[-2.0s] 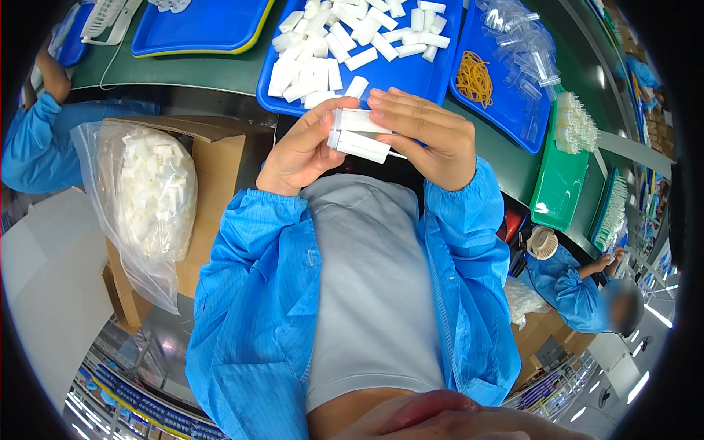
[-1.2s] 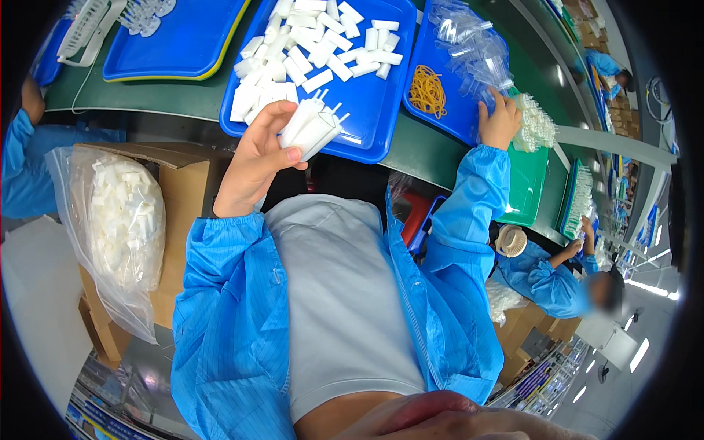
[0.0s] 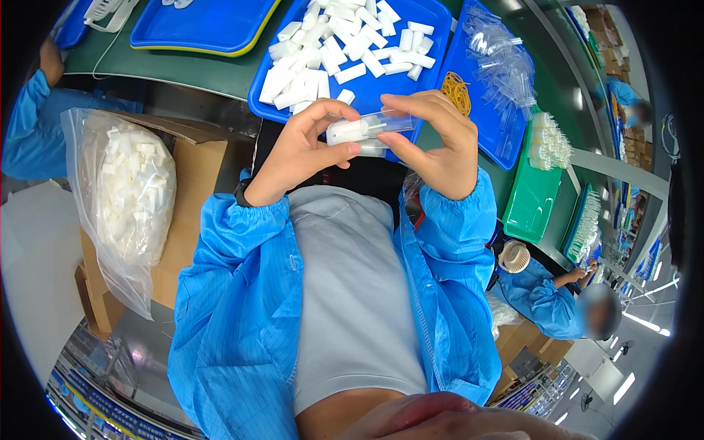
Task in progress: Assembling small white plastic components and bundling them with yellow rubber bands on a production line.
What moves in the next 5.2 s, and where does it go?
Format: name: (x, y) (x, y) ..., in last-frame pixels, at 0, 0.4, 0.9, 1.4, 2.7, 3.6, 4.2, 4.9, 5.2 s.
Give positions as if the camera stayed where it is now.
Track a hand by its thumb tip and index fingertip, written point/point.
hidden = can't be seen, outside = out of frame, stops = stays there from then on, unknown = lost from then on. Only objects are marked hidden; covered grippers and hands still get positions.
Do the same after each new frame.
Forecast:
clear plastic sleeve: (387, 121) (393, 123) (388, 132) (385, 135) (354, 134) hidden hidden hidden hidden
clear plastic sleeve: hidden hidden hidden hidden hidden (472, 86) (403, 126) (396, 127) (394, 129)
left hand: (358, 148)/(358, 119) (354, 142)/(356, 117) (353, 143)/(357, 120) (356, 137)/(360, 121) (316, 108)/(342, 114) (343, 143)/(347, 109) (353, 146)/(355, 115) (363, 141)/(367, 118) (360, 139)/(366, 119)
right hand: (387, 139)/(388, 103) (389, 137)/(398, 110) (389, 145)/(394, 119) (389, 150)/(390, 129) (377, 154)/(366, 127) (476, 103)/(478, 88) (411, 138)/(409, 98) (402, 141)/(412, 109) (398, 143)/(406, 117)

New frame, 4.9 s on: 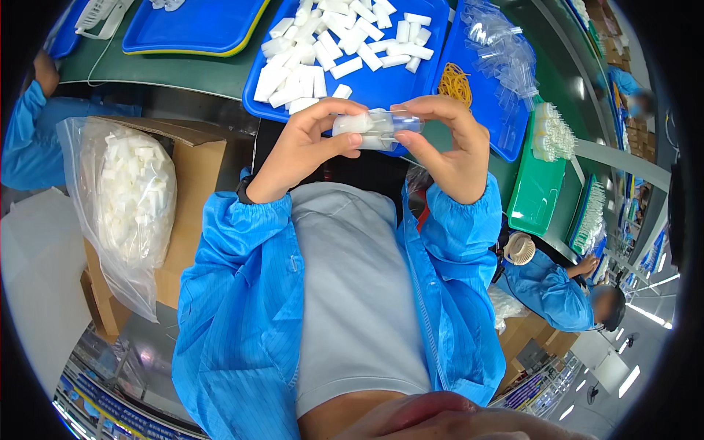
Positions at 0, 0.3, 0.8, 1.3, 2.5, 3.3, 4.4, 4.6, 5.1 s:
pronged holder filled with white foam wedges: (362, 130) (360, 129) (361, 131) (350, 131) (340, 126) (341, 126) (341, 129) (339, 130) (337, 121)
left hand: (361, 137)/(365, 113) (357, 134)/(363, 114) (364, 134)/(364, 124) (317, 108)/(342, 93) (310, 113)/(323, 111) (318, 110)/(331, 111) (318, 112)/(330, 112) (316, 114)/(328, 114) (316, 116)/(330, 97)
right hand: (400, 135)/(410, 102) (397, 138)/(404, 110) (394, 143)/(406, 122) (403, 144)/(411, 117) (520, 33)/(523, 30) (502, 58)/(506, 52) (482, 36)/(479, 29) (483, 40)/(484, 36) (482, 33)/(483, 25)

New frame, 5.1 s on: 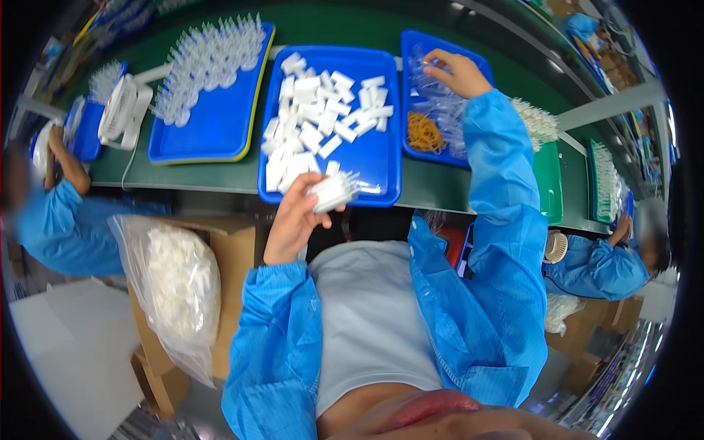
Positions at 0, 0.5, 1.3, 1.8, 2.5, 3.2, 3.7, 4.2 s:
pronged holder filled with white foam wedges: (332, 192) (344, 189) (343, 192) (343, 197) (342, 199) (340, 199) (336, 191) (346, 204)
clear plastic sleeve: (424, 64) (380, 164) (374, 174) (359, 190) (366, 185) (367, 190) (368, 176) (349, 190)
left hand: (315, 193)/(322, 175) (336, 204)/(334, 170) (337, 206)/(338, 175) (348, 207)/(344, 187) (346, 204)/(343, 188) (344, 195)/(344, 188) (311, 185)/(326, 165) (309, 192)/(339, 180)
right hand: (426, 70)/(426, 63) (383, 166)/(378, 154) (371, 185)/(371, 165) (353, 212)/(352, 180) (380, 192)/(370, 171) (373, 197)/(375, 182) (381, 184)/(375, 166) (363, 198)/(354, 181)

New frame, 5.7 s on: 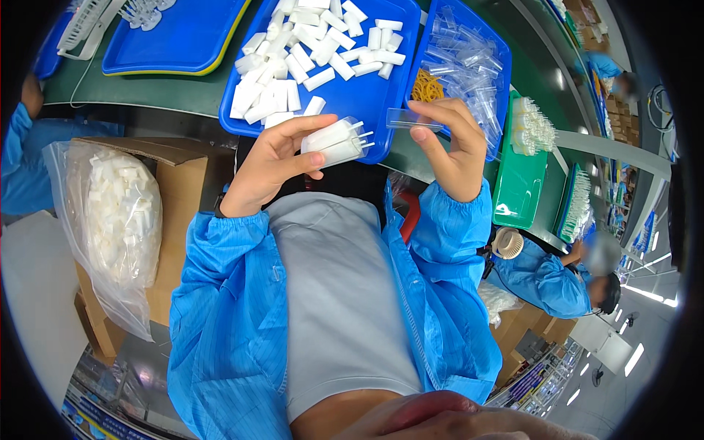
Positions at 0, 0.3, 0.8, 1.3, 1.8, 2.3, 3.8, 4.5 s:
pronged holder filled with white foam wedges: (333, 143) (336, 145) (338, 147) (337, 148) (339, 152) (337, 152) (338, 158) (310, 132)
clear plastic sleeve: (412, 119) (384, 129) (363, 130) (372, 132) (369, 142) (365, 147) hidden hidden
left hand: (325, 155)/(332, 117) (329, 159)/(337, 120) (338, 160)/(341, 129) (339, 156)/(339, 133) (338, 158)/(342, 136) (336, 153)/(338, 138) (309, 154)/(323, 140) (293, 143)/(308, 101)
right hand: (412, 130)/(416, 105) (386, 142)/(384, 116) (360, 143)/(357, 105) (385, 136)/(379, 116) (384, 154)/(376, 139) (369, 164)/(375, 143) (412, 115)/(412, 107) (444, 88)/(446, 87)

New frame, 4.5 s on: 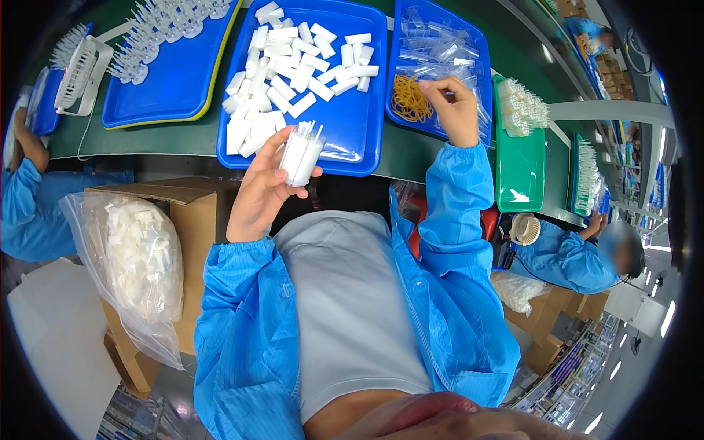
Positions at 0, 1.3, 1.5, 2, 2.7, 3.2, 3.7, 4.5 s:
pronged holder filled with white foam wedges: (300, 156) (319, 173) (284, 157) (309, 183) (293, 164) (302, 168) (310, 152) (317, 154)
yellow rubber band: (422, 88) (303, 181) (314, 154) (335, 169) (296, 182) (303, 169) (310, 154) (318, 153)
left hand: (285, 170)/(294, 128) (341, 185)/(311, 118) (316, 174)/(304, 127) (330, 191)/(308, 121) (318, 182)/(317, 149) (271, 143)/(324, 150) (310, 154)/(312, 128) (317, 161)/(332, 138)
right hand: (422, 88)/(424, 87) (324, 196)/(294, 158) (334, 182)/(337, 158) (366, 170)/(342, 133) (315, 201)/(296, 147) (313, 194)/(301, 138) (323, 175)/(303, 131) (323, 180)/(320, 127)

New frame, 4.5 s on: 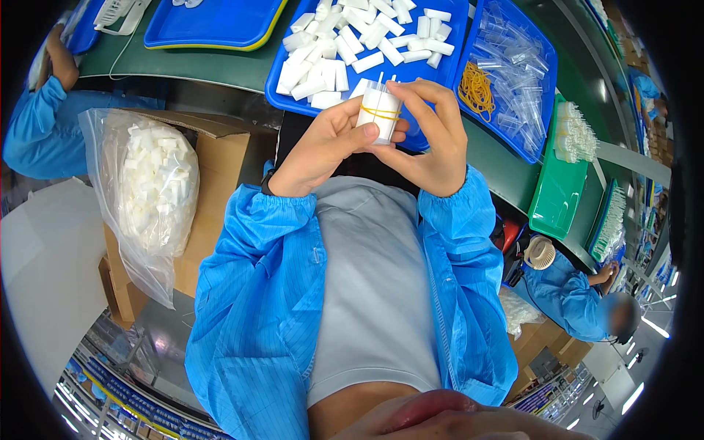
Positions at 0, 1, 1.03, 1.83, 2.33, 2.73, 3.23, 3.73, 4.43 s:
pronged holder filled with white foam wedges: (378, 114) (375, 145) (375, 146) (516, 134) (570, 169) (563, 147) hidden hidden hidden
yellow rubber band: (380, 113) (352, 151) (352, 151) (509, 119) hidden hidden hidden hidden hidden
empty clear pronged holder: hidden hidden hidden hidden hidden hidden hidden outside (309, 67)
left hand: (378, 120)/(395, 102) (400, 171)/(401, 126) (400, 172)/(400, 128) (367, 141)/(368, 91) (365, 131)/(368, 91) (354, 135)/(358, 95) (230, 32)/(214, 14) (213, 2)/(186, 8) (291, 73)/(300, 41)
right hand: (376, 142)/(392, 86) (364, 171)/(377, 118) (364, 172)/(378, 118) (493, 145)/(531, 126) (565, 164)/(579, 163) (555, 151)/(574, 152) (571, 136)/(600, 135) (450, 77)/(450, 50) (438, 61)/(437, 42)

